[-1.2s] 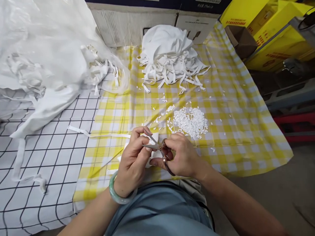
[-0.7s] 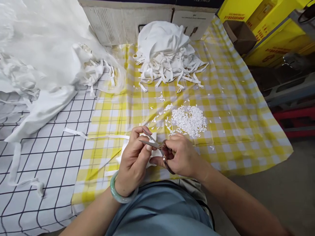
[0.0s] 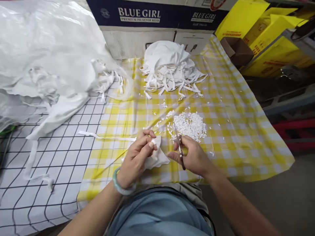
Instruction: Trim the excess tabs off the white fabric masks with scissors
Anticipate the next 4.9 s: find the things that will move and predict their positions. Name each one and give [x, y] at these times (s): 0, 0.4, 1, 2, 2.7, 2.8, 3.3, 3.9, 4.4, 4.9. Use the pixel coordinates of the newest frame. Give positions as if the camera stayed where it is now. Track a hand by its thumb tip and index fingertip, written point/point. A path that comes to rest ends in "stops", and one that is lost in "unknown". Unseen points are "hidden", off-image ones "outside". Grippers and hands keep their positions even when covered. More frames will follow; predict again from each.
metal scissors: [179, 142] [130, 158] [160, 84] [148, 141] [153, 144] [150, 147] [163, 136] [150, 128] [148, 129] [160, 137]
white fabric mask: [156, 155] [129, 163] [164, 54] stops
white fabric mask: hidden hidden hidden [120, 143] [130, 154] [144, 179] [150, 168] [147, 168] [141, 172] [145, 172]
left hand: [151, 140]/[154, 151] [127, 158]/[129, 142] [167, 83]/[167, 80] [132, 171]/[137, 171] [131, 151]/[133, 151] [142, 171]/[145, 171] [126, 141]/[132, 141] [140, 131]/[135, 136] [128, 138]/[131, 148] [143, 131]/[149, 140]
right hand: [168, 153]/[177, 149] [132, 165]/[129, 161] [160, 95]/[160, 96] [137, 149]/[143, 144] [137, 153]/[146, 145] [137, 157]/[145, 149] [157, 144]/[161, 139] [143, 135]/[147, 128] [142, 136]/[144, 130] [146, 148]/[152, 143]

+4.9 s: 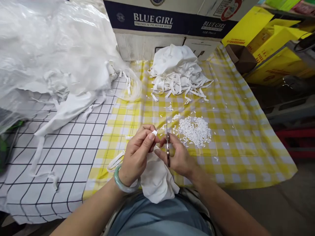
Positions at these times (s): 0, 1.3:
metal scissors: [168, 140] [174, 150]
white fabric mask: [157, 174] [168, 171]
left hand: [155, 134]/[160, 143] [167, 142]/[173, 150]
right hand: [155, 150]/[160, 145] [167, 159]/[182, 159]

